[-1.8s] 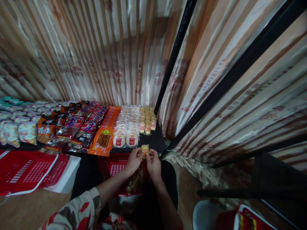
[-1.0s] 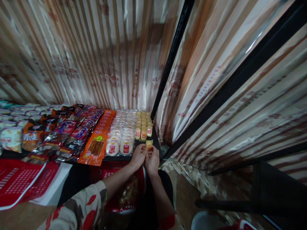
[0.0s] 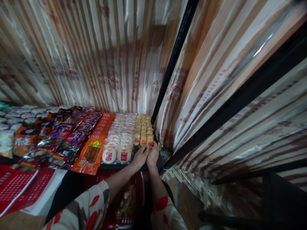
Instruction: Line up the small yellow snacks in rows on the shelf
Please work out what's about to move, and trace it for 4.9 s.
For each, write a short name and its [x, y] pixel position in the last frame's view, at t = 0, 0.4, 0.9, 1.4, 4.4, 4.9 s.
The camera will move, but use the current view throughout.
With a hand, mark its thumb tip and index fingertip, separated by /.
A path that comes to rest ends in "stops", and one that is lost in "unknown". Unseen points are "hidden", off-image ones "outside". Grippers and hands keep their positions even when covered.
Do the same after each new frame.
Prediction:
left hand: [148, 150]/[148, 145] [147, 151]/[147, 145] [147, 152]/[150, 148] [141, 162]/[145, 162] unknown
right hand: [149, 145]/[152, 141] [149, 145]/[152, 140] [150, 148]/[152, 142] [143, 161]/[142, 154] [117, 193]/[115, 189] [118, 187]/[121, 184]

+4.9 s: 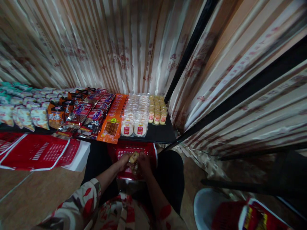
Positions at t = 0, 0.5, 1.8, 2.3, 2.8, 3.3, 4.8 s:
small yellow wrapped snack: [134, 158] [139, 156] [146, 149] [145, 149] [153, 144] [157, 136] [152, 121]
left hand: [133, 155]/[136, 157] [138, 153]/[140, 154] [148, 152]/[148, 150] [149, 150]/[149, 149] [155, 145]/[153, 145] [154, 142]/[155, 138] [158, 130]/[158, 124]

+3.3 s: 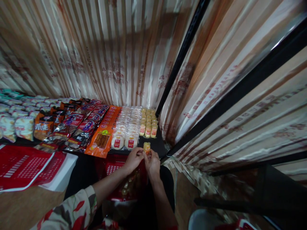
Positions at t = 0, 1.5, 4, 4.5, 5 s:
small yellow wrapped snack: [147, 149] [142, 133] stops
left hand: [143, 156]/[144, 151] [148, 143]/[148, 137] [135, 177]/[137, 180] unknown
right hand: [145, 151]/[148, 150] [145, 140]/[145, 135] [132, 180]/[131, 180] [136, 178]/[132, 175] [134, 176]/[133, 174]

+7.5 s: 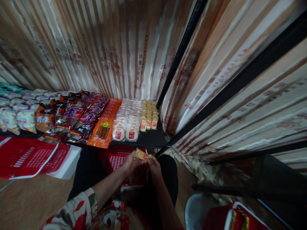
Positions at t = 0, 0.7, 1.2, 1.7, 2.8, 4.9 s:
small yellow wrapped snack: [141, 155] [146, 149] [150, 141] [152, 134] [150, 125] [149, 127]
left hand: [135, 151]/[142, 154] [147, 148]/[145, 151] [150, 142]/[148, 144] [151, 138]/[151, 135] unknown
right hand: [147, 157]/[147, 157] [151, 153]/[152, 149] [150, 147]/[152, 142] [152, 139]/[154, 134] [152, 131]/[153, 127] unknown

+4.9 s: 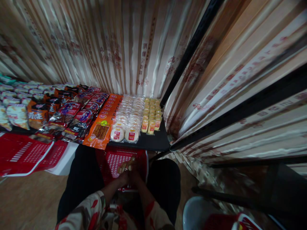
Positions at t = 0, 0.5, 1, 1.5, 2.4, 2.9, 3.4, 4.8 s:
small yellow wrapped snack: hidden hidden [132, 163] [131, 163] [132, 164] [134, 164] [139, 160] [152, 151]

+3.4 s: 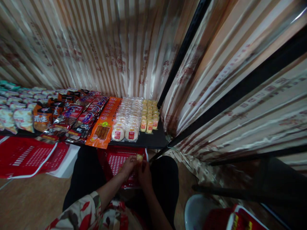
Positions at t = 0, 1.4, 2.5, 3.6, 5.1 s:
small yellow wrapped snack: [139, 158] [151, 149] [157, 134] [157, 127] [159, 130]
left hand: [140, 161]/[137, 159] [149, 150]/[149, 147] [152, 141]/[154, 138] [153, 139]/[153, 133] [143, 151]/[148, 152]
right hand: [141, 164]/[141, 162] [148, 154]/[152, 149] [155, 138]/[160, 134] [156, 131]/[160, 127] [158, 136]/[161, 132]

